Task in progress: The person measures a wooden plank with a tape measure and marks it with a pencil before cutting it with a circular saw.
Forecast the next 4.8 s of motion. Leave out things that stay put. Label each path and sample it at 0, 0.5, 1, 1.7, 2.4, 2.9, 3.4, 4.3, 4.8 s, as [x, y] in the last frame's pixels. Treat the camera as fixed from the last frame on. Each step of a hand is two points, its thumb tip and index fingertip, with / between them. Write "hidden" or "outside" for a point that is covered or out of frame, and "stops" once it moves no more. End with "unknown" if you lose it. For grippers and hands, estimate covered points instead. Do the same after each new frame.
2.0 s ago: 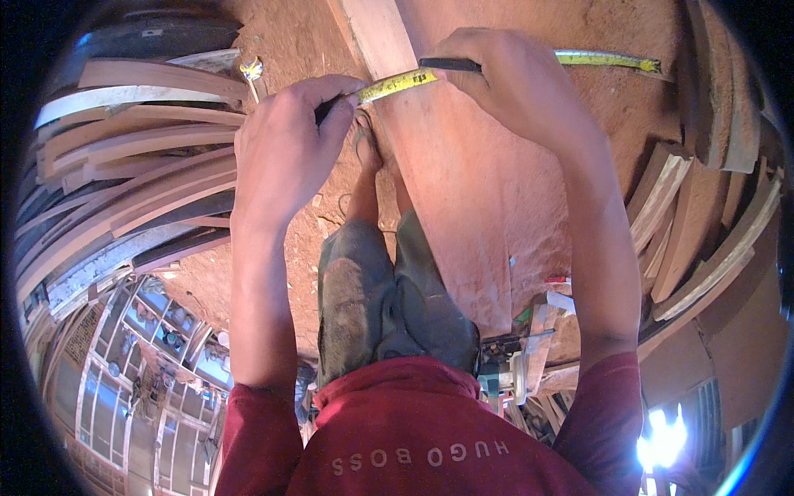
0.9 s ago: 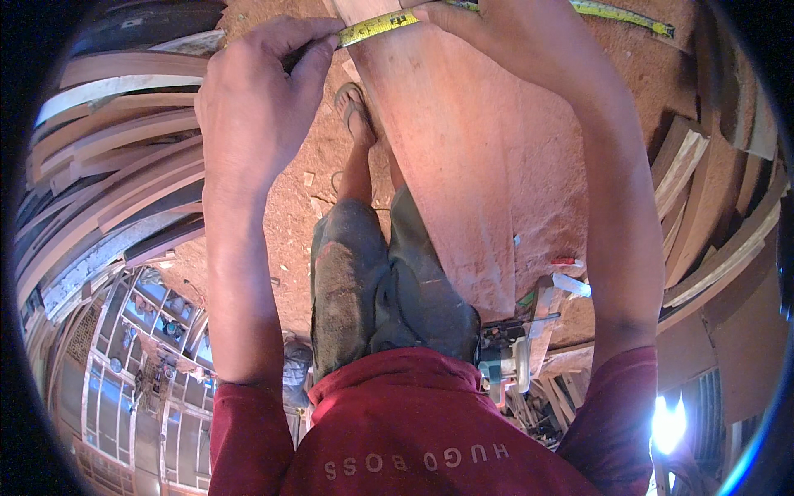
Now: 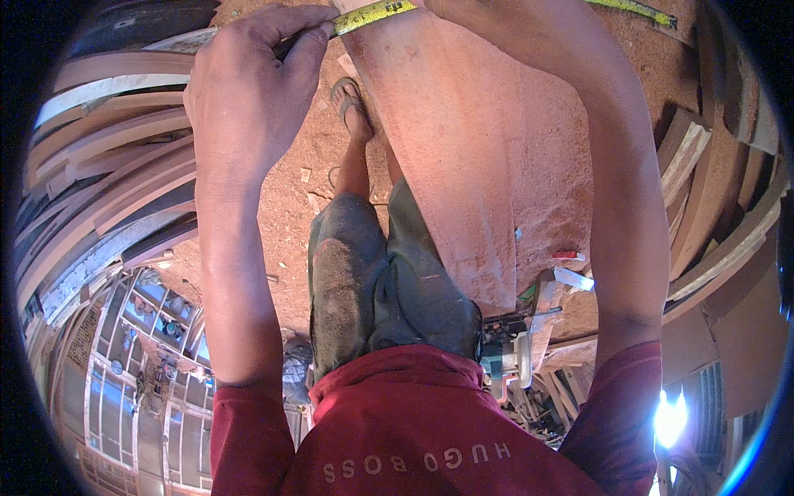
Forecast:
yellow tape measure with black case: [370, 14] [366, 15] [375, 10] [354, 18] [347, 20] [343, 19] [345, 22] [347, 20] [339, 25]

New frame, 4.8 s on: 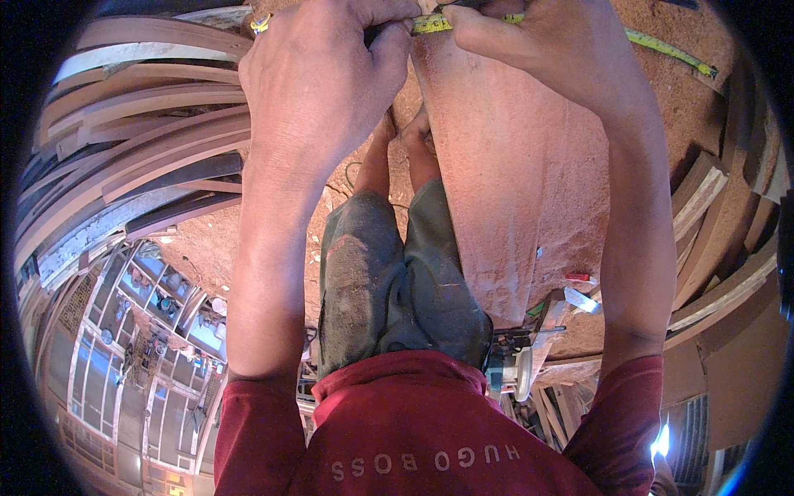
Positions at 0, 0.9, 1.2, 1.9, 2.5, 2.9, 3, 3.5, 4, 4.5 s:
yellow tape measure with black case: [431, 24] [441, 20] [432, 24] [451, 20] [454, 19] [457, 18] [457, 19] [449, 20] [442, 21] [384, 66]
black marking pencil: hidden hidden hidden [656, 44] [664, 40] [676, 44] [676, 45] [639, 30] [627, 12] [666, 133]
right hand: [449, 17]/[465, 1] [461, 17]/[478, 2] [457, 15]/[469, 3] outside outside outside outside [500, 3]/outside outside [631, 42]/[639, 22]

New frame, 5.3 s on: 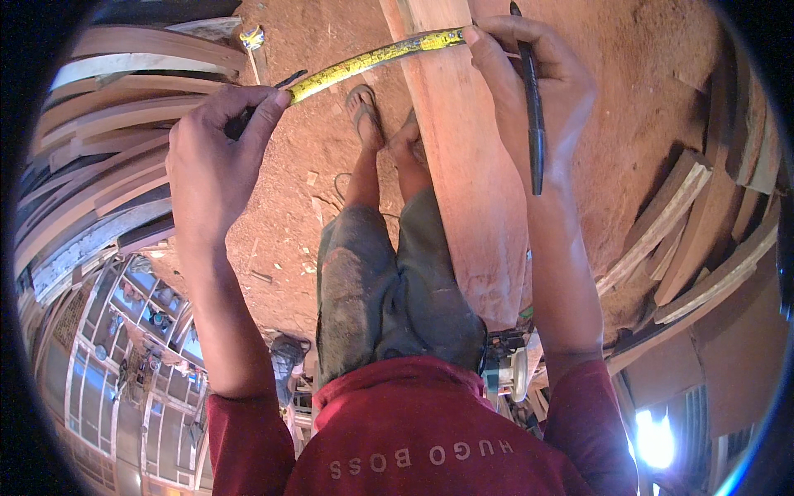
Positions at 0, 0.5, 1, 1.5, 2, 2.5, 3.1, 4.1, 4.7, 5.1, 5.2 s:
yellow tape measure with black case: [347, 68] [341, 57] [340, 54] [338, 52] [339, 55] [385, 70] [445, 39] stops
black marking pencil: [532, 102] [530, 110] [535, 115] [539, 118] [532, 119] [535, 118] [598, 93] [535, 81] [547, 78] stops
left hand: [280, 98]/[268, 99] [273, 81]/[256, 79] [272, 79]/[254, 76] [270, 75]/[254, 74] [269, 80]/[255, 78] [328, 84]/[316, 81] [372, 49]/[367, 45] [407, 41]/[391, 36] [404, 41]/[384, 34] [404, 40]/[393, 35] [402, 40]/[394, 35]
right hand: [470, 35]/[482, 26] [477, 36]/[480, 28] [479, 35]/[480, 25] [478, 32]/[480, 22] [481, 34]/[481, 22] [497, 45]/[504, 21] [578, 52]/[563, 29] [497, 40]/[491, 23] [514, 29]/[482, 14] [521, 28]/[490, 22] [521, 27]/[495, 26]

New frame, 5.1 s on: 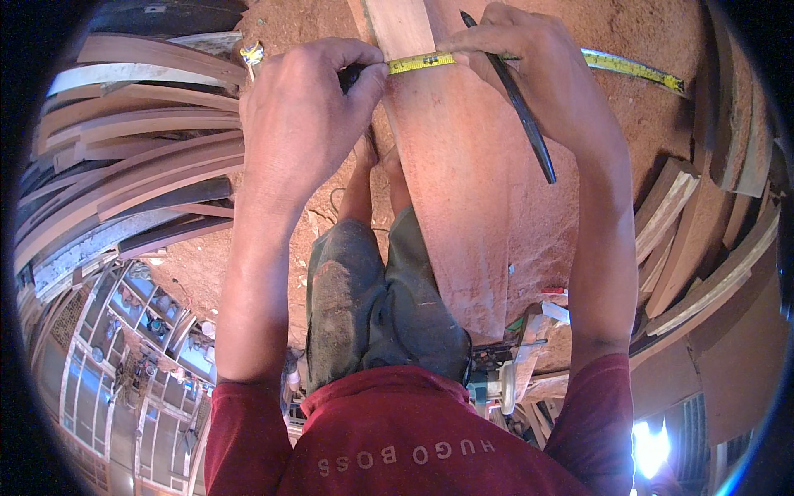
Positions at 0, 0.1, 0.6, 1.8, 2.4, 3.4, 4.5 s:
black marking pencil: [515, 97] [515, 97] [516, 98] [516, 97] [515, 95] [613, 66] [646, 52]
right hand: [486, 50]/[456, 46] [486, 49]/[461, 50] [487, 49]/[472, 55] [466, 59]/[443, 41] [481, 53]/[458, 45] outside [496, 14]/outside

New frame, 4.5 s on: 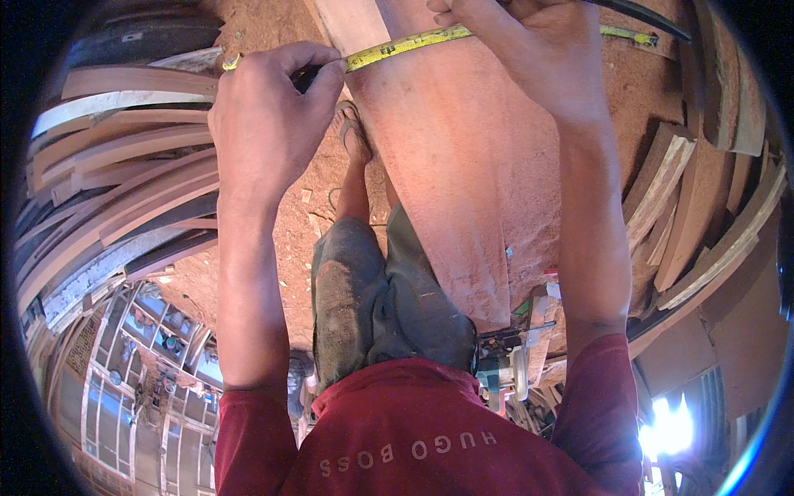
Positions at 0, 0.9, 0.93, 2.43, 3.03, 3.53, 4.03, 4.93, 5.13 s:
yellow tape measure with black case: [387, 50] [385, 50] [385, 50] [348, 64] [349, 64] [349, 62] [350, 64] [370, 60] [374, 205]
black marking pencil: [610, 5] outside outside [461, 20] [465, 19] [466, 18] [465, 17] [550, 28] [601, 164]
left hand: [336, 64]/[328, 61] [337, 64]/[328, 62] [337, 64]/[328, 62] [339, 63]/[329, 58] [337, 65]/[327, 60] [340, 62]/[330, 58] [339, 63]/[327, 58] [344, 73]/[337, 67] [368, 189]/[351, 152]
right hand: outside [437, 4]/outside [435, 6]/outside [360, 60]/[363, 43] [362, 59]/[365, 43] [364, 57]/[367, 41] [362, 58]/[363, 40] [436, 35]/[421, 39] [550, 133]/[504, 132]

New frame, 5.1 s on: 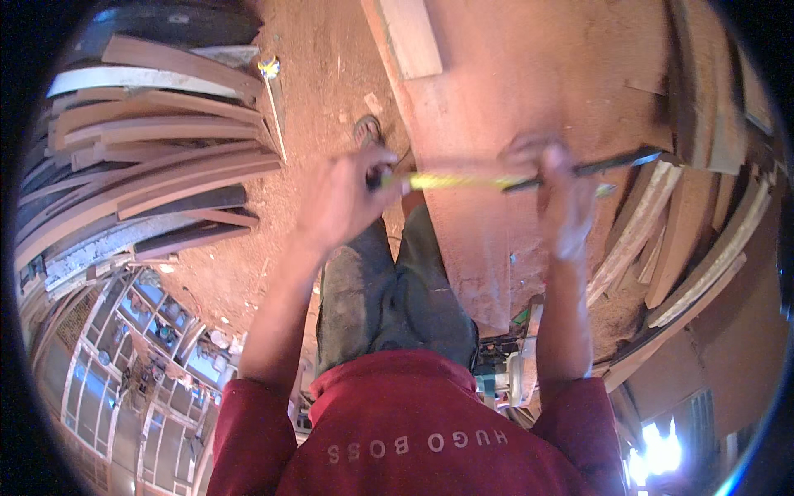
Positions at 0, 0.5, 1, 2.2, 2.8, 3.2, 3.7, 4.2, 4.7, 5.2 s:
yellow tape measure with black case: [428, 181] [336, 310] [325, 307] [485, 471] [500, 430] [503, 429] [503, 429] [503, 429] hidden hidden
black marking pencil: [586, 170] [449, 305] outside [485, 425] hidden hidden hidden hidden hidden hidden
teal and silver circular saw: [499, 377] [499, 377] [499, 377] [499, 377] [499, 377] [499, 377] [494, 377] [483, 380] [446, 389] [400, 223]
left hand: [402, 186]/[389, 155] [326, 197]/[354, 204] [353, 254]/[363, 270] [471, 396]/[471, 368] [340, 315]/[323, 314] [408, 353]/[399, 330] [365, 342]/[355, 322] [272, 296]/[270, 286] [303, 203]/[309, 191] [293, 93]/[308, 89]
right hand: [549, 147]/[516, 146] [434, 323]/[438, 290] outside [483, 422]/[486, 420] [494, 393]/[497, 392] [491, 401]/[493, 402] [475, 393]/[490, 385] [459, 399]/[473, 391] [414, 417]/[461, 403] [328, 304]/[366, 236]

